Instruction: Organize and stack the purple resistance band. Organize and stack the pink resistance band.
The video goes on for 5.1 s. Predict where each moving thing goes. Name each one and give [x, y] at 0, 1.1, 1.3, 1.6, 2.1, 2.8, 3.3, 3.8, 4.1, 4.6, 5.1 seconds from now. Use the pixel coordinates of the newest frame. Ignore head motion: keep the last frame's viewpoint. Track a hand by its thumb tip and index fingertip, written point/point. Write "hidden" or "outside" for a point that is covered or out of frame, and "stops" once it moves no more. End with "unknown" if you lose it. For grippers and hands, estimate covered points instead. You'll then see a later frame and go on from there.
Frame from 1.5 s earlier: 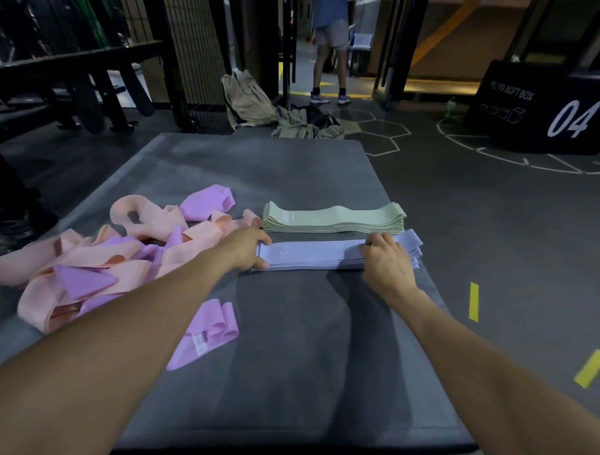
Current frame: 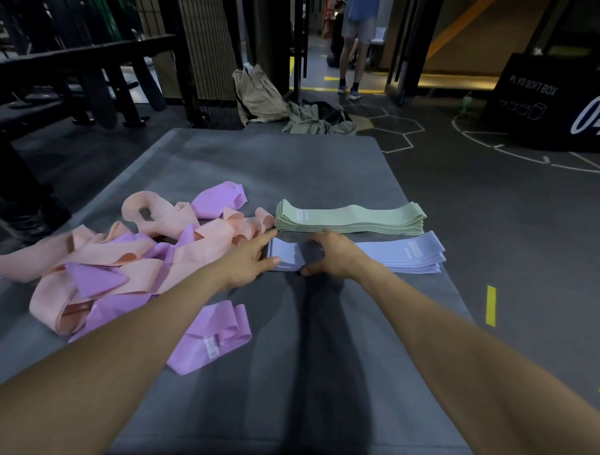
lavender-blue resistance band: [361, 251] [378, 253] [361, 255] [379, 254] [389, 255] [353, 270] stops
pinkish-purple resistance band: [212, 336] [212, 336] [212, 336] [212, 336] [212, 336] [212, 336] [212, 336] [207, 341] [201, 323] [226, 328] [234, 332]
left hand: [279, 260]/[276, 231] [302, 236]/[304, 219] [357, 257]/[354, 221] [366, 273]/[360, 245] [384, 278]/[374, 251] [327, 267]/[330, 240] [178, 320]/[186, 290] [176, 333]/[182, 330] [166, 282]/[170, 292] [209, 275]/[207, 302] [232, 274]/[239, 282]
right hand: [299, 274]/[305, 243] [318, 269]/[322, 233] [372, 269]/[374, 240] [413, 273]/[404, 247] [404, 274]/[395, 246] [352, 262]/[350, 236] [222, 307]/[226, 280] [211, 322]/[218, 325] [224, 281]/[226, 293] [244, 300]/[253, 287] [242, 350]/[235, 324]

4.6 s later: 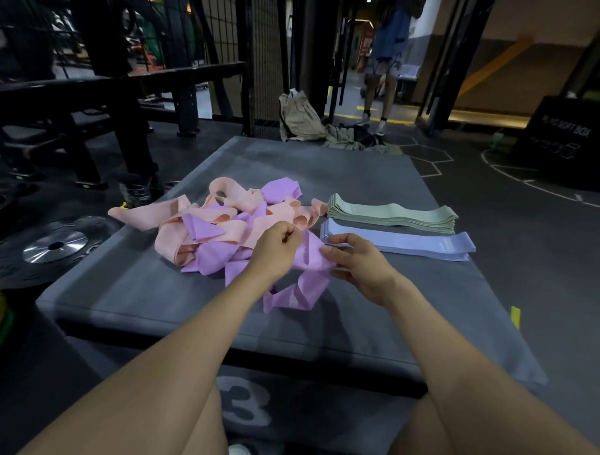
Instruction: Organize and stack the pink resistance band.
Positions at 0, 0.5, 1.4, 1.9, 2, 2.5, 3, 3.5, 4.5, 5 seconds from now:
pinkish-purple resistance band: [302, 270] [306, 274] [312, 268] [314, 278] [313, 278] [305, 264] [321, 225] [320, 244] [328, 233] [335, 249]
left hand: [295, 228]/[296, 244] [312, 230]/[317, 236] [291, 229]/[287, 231] [326, 238]/[328, 239] [319, 234]/[323, 234] [293, 227]/[294, 223] [327, 177]/[318, 173] [337, 144]/[308, 168] [312, 164]/[317, 170] [316, 158]/[318, 168]
right hand: [319, 249]/[324, 243] [315, 285]/[310, 267] [342, 233]/[340, 237] [333, 244]/[328, 243] [327, 252]/[323, 241] [352, 242]/[347, 237] [389, 168]/[376, 159] [360, 216]/[363, 214] [348, 173]/[359, 173] [318, 183]/[338, 196]

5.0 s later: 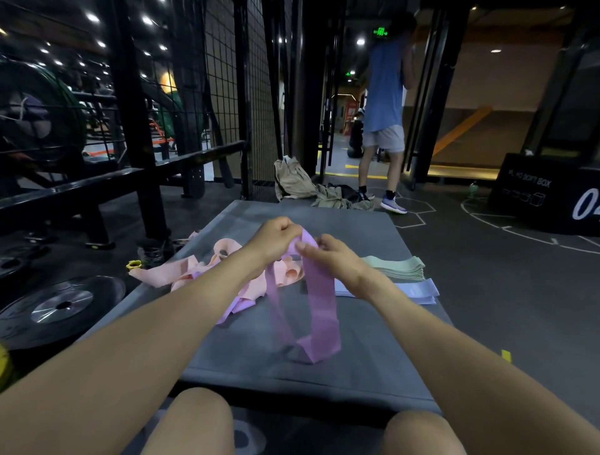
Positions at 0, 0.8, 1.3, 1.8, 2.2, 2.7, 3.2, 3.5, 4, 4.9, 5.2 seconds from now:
pinkish-purple resistance band: [314, 296] [289, 295] [285, 291] [298, 289] [315, 315] [317, 323] [321, 322] [334, 321] [324, 334] [370, 310] [370, 319]
left hand: [296, 228]/[297, 236] [307, 240]/[307, 246] [300, 240]/[305, 245] [271, 267]/[262, 276] [278, 299]/[275, 308] [264, 306]/[271, 306] [268, 322]/[283, 319] [291, 308]/[292, 317] [273, 322]/[263, 322] [313, 287]/[308, 294] [305, 294]/[305, 310]
right hand: [297, 247]/[312, 256] [311, 275]/[310, 265] [306, 283]/[292, 269] [343, 276]/[367, 286] [361, 304]/[373, 318] [367, 323]/[389, 315] [377, 320]/[376, 325] [397, 306]/[398, 311] [386, 312]/[391, 327] [447, 310]/[443, 317] [444, 317]/[441, 330]

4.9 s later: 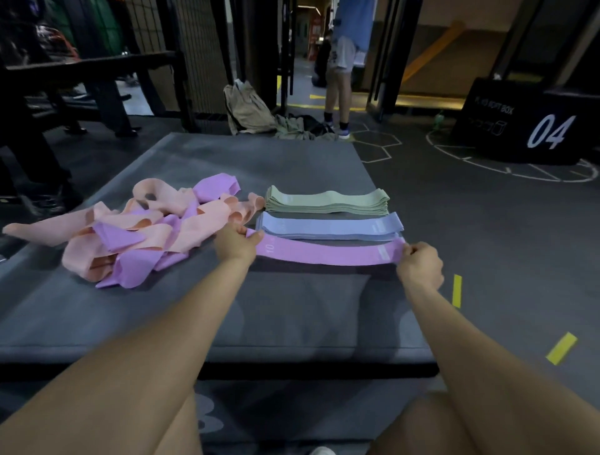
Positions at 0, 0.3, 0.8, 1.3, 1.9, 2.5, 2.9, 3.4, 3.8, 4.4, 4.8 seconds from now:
pinkish-purple resistance band: [326, 252] [330, 260] [331, 271] [329, 271] [266, 273] stops
pinkish-purple resistance band: [133, 266] [133, 266] [133, 266] [133, 266] [133, 266] [137, 253] [130, 232] [82, 153] [87, 131] [99, 212] [103, 243]
left hand: [259, 231]/[251, 240] [250, 240]/[252, 258] [250, 260]/[238, 271] [289, 272]/[288, 259] [236, 248]/[238, 236] [130, 251]/[132, 246] [141, 221]/[142, 216] [59, 125]/[55, 121] [46, 83]/[50, 85] [90, 149]/[88, 160] [90, 187]/[84, 192]
right hand: [412, 246]/[407, 253] [408, 253]/[404, 267] [409, 259]/[411, 270] [365, 268]/[367, 261] [280, 249]/[278, 240] [155, 263]/[155, 244] [161, 228]/[153, 230] [118, 120]/[113, 120] [119, 76]/[119, 77] [163, 158]/[173, 159] [151, 176]/[158, 182]

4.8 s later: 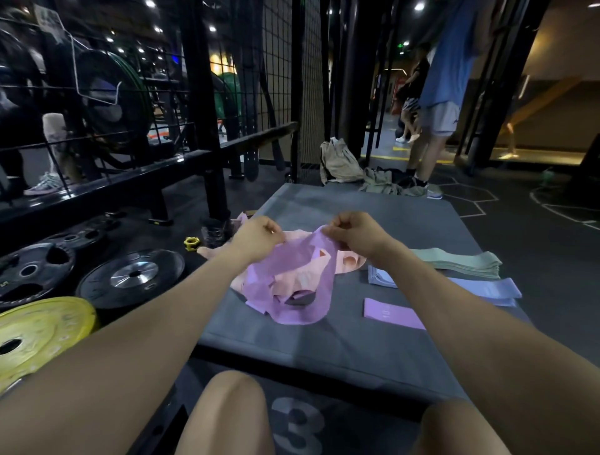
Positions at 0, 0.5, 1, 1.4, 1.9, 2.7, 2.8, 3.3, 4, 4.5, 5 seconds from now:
pinkish-purple resistance band: [292, 274] [321, 261] [315, 262] [321, 266] [331, 271] [346, 294] [344, 301] [341, 315] [423, 305] [446, 325] [443, 324]
left hand: [281, 234]/[279, 237] [321, 233]/[320, 234] [324, 202]/[327, 207] [329, 195]/[332, 213] [302, 194]/[306, 203] [281, 253]/[281, 253] [283, 257]/[285, 259] [285, 279]/[285, 283] [343, 275]/[344, 281] [367, 296]/[370, 310] [362, 297]/[360, 301]
right hand: [323, 231]/[332, 236] [341, 208]/[348, 213] [325, 205]/[330, 209] [337, 207]/[327, 219] [320, 221]/[319, 227] [408, 317]/[406, 312] [404, 316]/[404, 314] [394, 334]/[402, 333] [498, 318]/[503, 315] [523, 325]/[521, 326] [533, 329]/[525, 325]

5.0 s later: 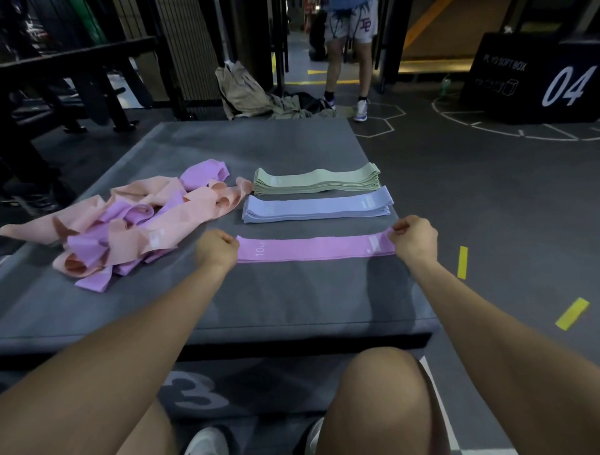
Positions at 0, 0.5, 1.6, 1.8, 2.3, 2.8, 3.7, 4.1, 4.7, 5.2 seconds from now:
pinkish-purple resistance band: [316, 248] [312, 249] [222, 279] stops
pinkish-purple resistance band: [91, 244] [91, 244] [91, 244] [91, 244] [113, 215] [85, 185] [119, 164] [141, 187] [195, 299] [168, 299]
left hand: [231, 239]/[232, 245] [230, 242]/[230, 244] [219, 243]/[217, 222] [150, 230]/[154, 213] [98, 228]/[100, 216] [105, 199]/[89, 188] [140, 176]/[139, 174] [119, 206]/[114, 201] [168, 290]/[159, 303] [120, 307]/[119, 276]
right hand: [399, 232]/[394, 228] [390, 235]/[394, 228] [250, 244]/[253, 227] [199, 232]/[198, 219] [139, 218]/[142, 196] [113, 169]/[98, 174] [148, 89]/[134, 90] [211, 182]/[210, 183] [257, 289]/[257, 287] [192, 283]/[199, 269]

